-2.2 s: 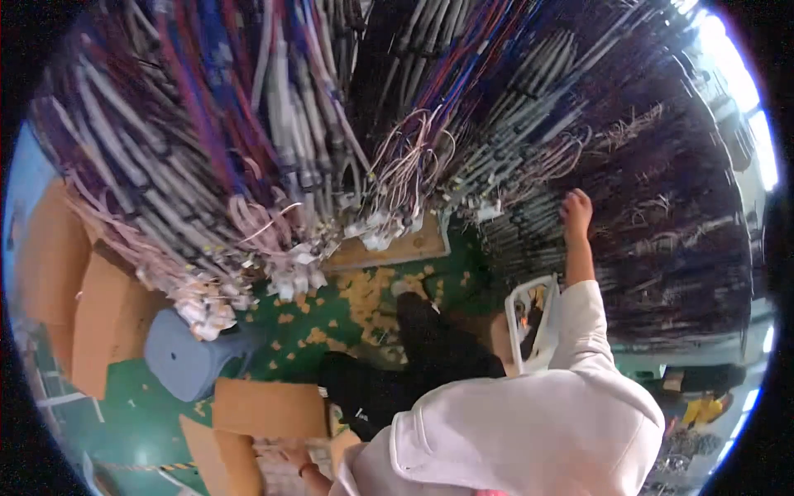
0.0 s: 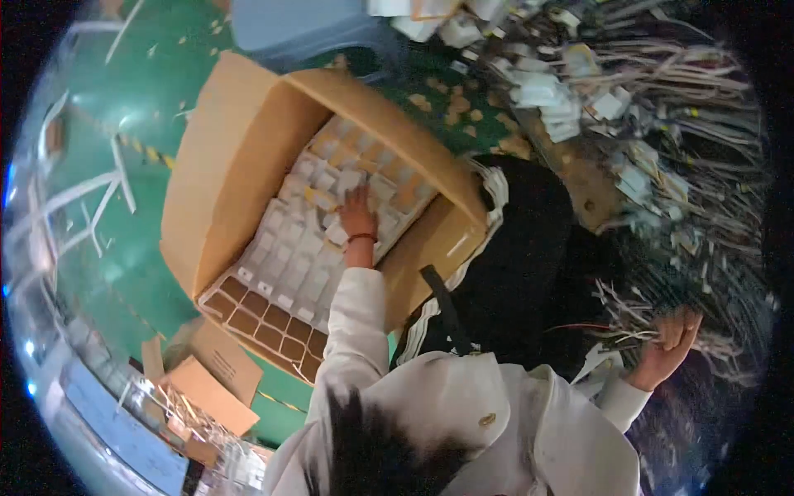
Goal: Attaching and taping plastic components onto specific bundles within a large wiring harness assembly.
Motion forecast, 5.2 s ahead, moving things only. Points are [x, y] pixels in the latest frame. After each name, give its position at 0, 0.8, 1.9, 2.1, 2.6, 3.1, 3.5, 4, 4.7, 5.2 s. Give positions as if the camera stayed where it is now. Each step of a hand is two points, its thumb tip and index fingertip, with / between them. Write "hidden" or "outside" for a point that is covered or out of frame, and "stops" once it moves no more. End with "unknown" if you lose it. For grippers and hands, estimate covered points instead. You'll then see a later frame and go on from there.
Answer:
white plastic housing with yellow rim: hidden [582, 306] [636, 310] [640, 305] [629, 309] [616, 292] [609, 298] [626, 359] [626, 367] [622, 368]
bundle of red and white wires: [639, 325] [654, 329] [683, 331] [685, 329] [686, 329] [675, 329] stops
red and white wire pair: hidden hidden [667, 325] [656, 352] [682, 311] [669, 360] [655, 369] [659, 394] stops
left hand: [371, 206]/[360, 191] [587, 302]/[602, 283] [648, 301]/[642, 310] [651, 297]/[648, 307] [643, 301]/[636, 307] [627, 287]/[624, 288] [620, 295]/[617, 289] [634, 354]/[641, 338] [621, 362]/[639, 362] [618, 360]/[634, 363]
right hand: [698, 320]/[689, 327] [631, 304]/[620, 305] [643, 336]/[642, 331] [638, 362]/[639, 352] [668, 324]/[670, 309] [651, 371]/[652, 361] [632, 388]/[627, 381] [643, 387]/[642, 378] stops

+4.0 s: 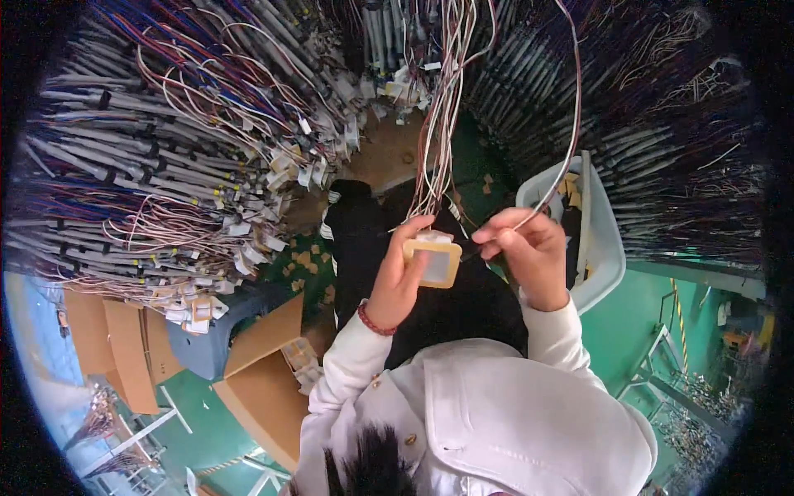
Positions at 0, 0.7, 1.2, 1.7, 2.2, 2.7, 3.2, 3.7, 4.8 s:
red and white wire pair: [564, 171] [566, 186] [558, 187] [555, 196] [557, 213] [565, 196] [530, 187] [518, 190] [497, 198]
left hand: [424, 250]/[425, 222] [429, 273]/[437, 246] [424, 277]/[439, 251] [424, 270]/[432, 248] [416, 268]/[434, 245] [423, 267]/[428, 251] [422, 261]/[425, 247] [432, 267]/[437, 256] [436, 272]/[433, 259]
right hand: [499, 233]/[489, 229] [459, 262]/[458, 254] [460, 261]/[460, 245] [463, 261]/[459, 254] [456, 270]/[456, 264] [462, 254]/[460, 245] [456, 248]/[453, 242] [459, 249]/[454, 252] [463, 246]/[460, 261]

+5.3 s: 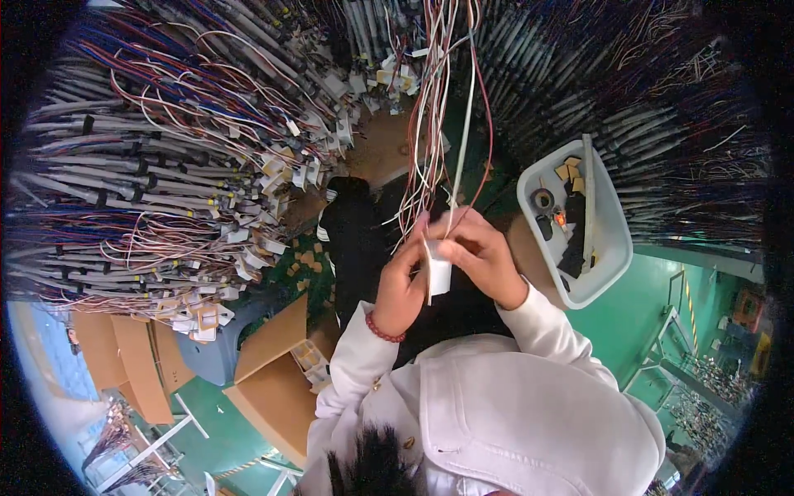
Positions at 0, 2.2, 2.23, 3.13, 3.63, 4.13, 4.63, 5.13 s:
white plastic housing with yellow rim: [437, 269] [454, 184] stops
red and white wire pair: [469, 180] [489, 207] [489, 208] [471, 215] [426, 237] [427, 237] [413, 251] [439, 219]
left hand: [437, 262]/[440, 250] [423, 265]/[425, 225] [408, 262]/[428, 224] [425, 283]/[447, 233] [394, 296]/[411, 242] [397, 296]/[416, 243] [380, 271]/[370, 226] [424, 248]/[421, 246]
right hand: [440, 260]/[436, 231] [461, 254]/[457, 250] [461, 256]/[457, 253] [443, 263]/[452, 252] [441, 233]/[425, 222] [445, 242]/[430, 230] [435, 258]/[432, 241] [450, 261]/[451, 244]

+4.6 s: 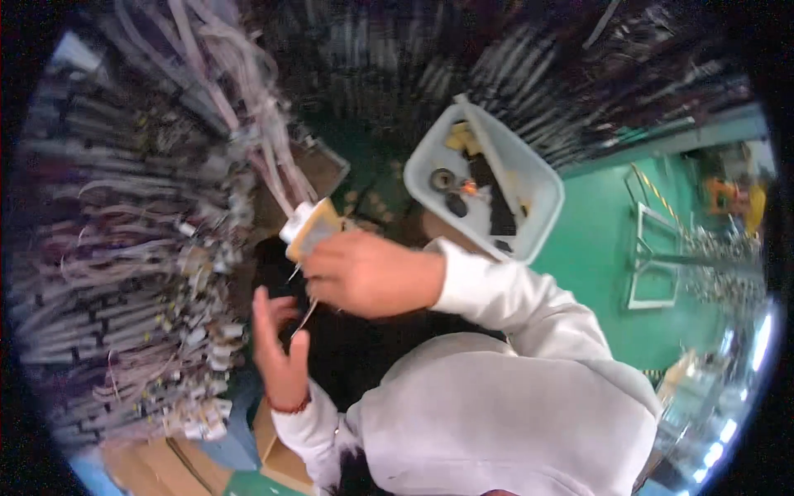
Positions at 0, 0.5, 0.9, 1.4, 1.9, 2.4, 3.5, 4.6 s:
red and white wire pair: [313, 304] [333, 259] [330, 255] [318, 243] [312, 256] [311, 269] [326, 272] [313, 269]
black foam pad: hidden hidden hidden hidden [357, 269] [336, 300] [356, 290] [337, 276]
yellow backing paper: hidden hidden hidden hidden hidden hidden [372, 277] [413, 246]
left hand: [300, 330]/[274, 294] [334, 289]/[332, 289] [342, 286]/[351, 280] [335, 273]/[335, 240] [325, 284]/[338, 270] [308, 294]/[327, 282] [327, 294]/[341, 278] [320, 291]/[327, 279]
right hand: [336, 301]/[326, 287] [355, 295]/[349, 280] [512, 222]/[512, 212] [461, 222]/[461, 209] [362, 281]/[362, 265] [354, 299]/[338, 296] [363, 287]/[359, 283] [415, 243]/[412, 236]

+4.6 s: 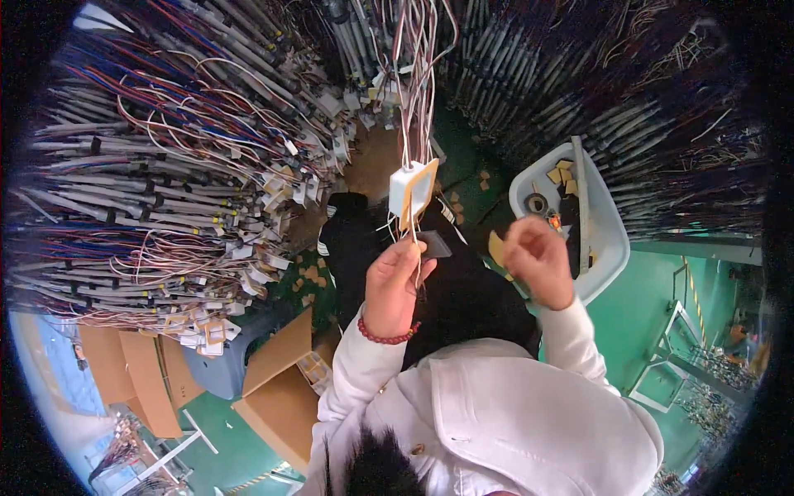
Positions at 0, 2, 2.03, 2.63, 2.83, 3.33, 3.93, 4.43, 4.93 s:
white plastic housing with yellow rim: [412, 191] [412, 191] [412, 191] [412, 191] [412, 191] [426, 194] [442, 251] [434, 284] [436, 298]
red and white wire pair: [413, 229] [423, 213] [431, 213] [446, 215] [443, 220] [436, 234] [447, 199] [452, 214] [482, 214]
black foam pad: [433, 244] [420, 241] [424, 245] [439, 249] [437, 253] [448, 262] hidden hidden hidden
yellow backing paper: [498, 248] [438, 201] stops
left hand: [412, 252]/[421, 244] [413, 259]/[426, 265] [414, 260]/[427, 268] [433, 267]/[444, 277] [437, 268]/[446, 267] [415, 200]/[425, 135] [450, 269]/[440, 230] [435, 283]/[401, 220] [444, 302]/[419, 233]
right hand: [512, 243]/[511, 236] [444, 234]/[427, 231] [448, 237]/[425, 231] [459, 247]/[424, 236] [444, 250]/[424, 243] [459, 251]/[430, 259] [451, 260]/[467, 255] [439, 268]/[425, 243] [442, 264]/[439, 259]

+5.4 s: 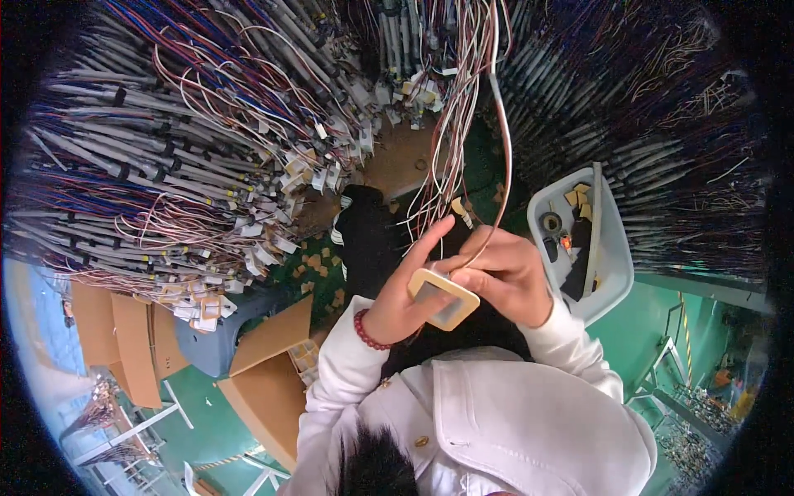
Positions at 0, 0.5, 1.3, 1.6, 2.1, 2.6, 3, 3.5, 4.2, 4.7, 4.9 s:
white plastic housing with yellow rim: [443, 298] [455, 305] [453, 310] [448, 279] [455, 245] [444, 256] [448, 271] [446, 266] [445, 256] [443, 270] [437, 270]
red and white wire pair: [499, 221] [542, 235] [567, 234] [471, 207] [458, 252] [443, 270] [444, 191] [425, 182] [439, 194] [460, 219] [460, 219]
black foam pad: hidden hidden hidden [444, 248] [442, 222] [436, 238] hidden hidden hidden [442, 260] [438, 261]
roll of gray tape: [551, 222] [551, 222] [551, 222] [551, 222] [551, 222] [551, 222] [551, 222] [551, 222] [557, 236] [497, 292] [492, 293]
left hand: [458, 293]/[443, 224] [470, 301]/[450, 233] [466, 304]/[469, 239] [419, 275]/[447, 234] [414, 234]/[447, 209] [407, 226]/[448, 227] [435, 267]/[435, 233] [439, 261]/[432, 243] [472, 281]/[463, 260] [478, 294]/[473, 271] [470, 291]/[467, 270]
right hand: [457, 285]/[447, 268] [468, 295]/[465, 276] [471, 297]/[468, 283] [521, 241]/[494, 225] [464, 282]/[447, 288] [450, 313]/[439, 296] [571, 262]/[571, 251] [614, 269]/[614, 265] [551, 255]/[558, 246] [495, 324]/[499, 296] [491, 325]/[498, 302]

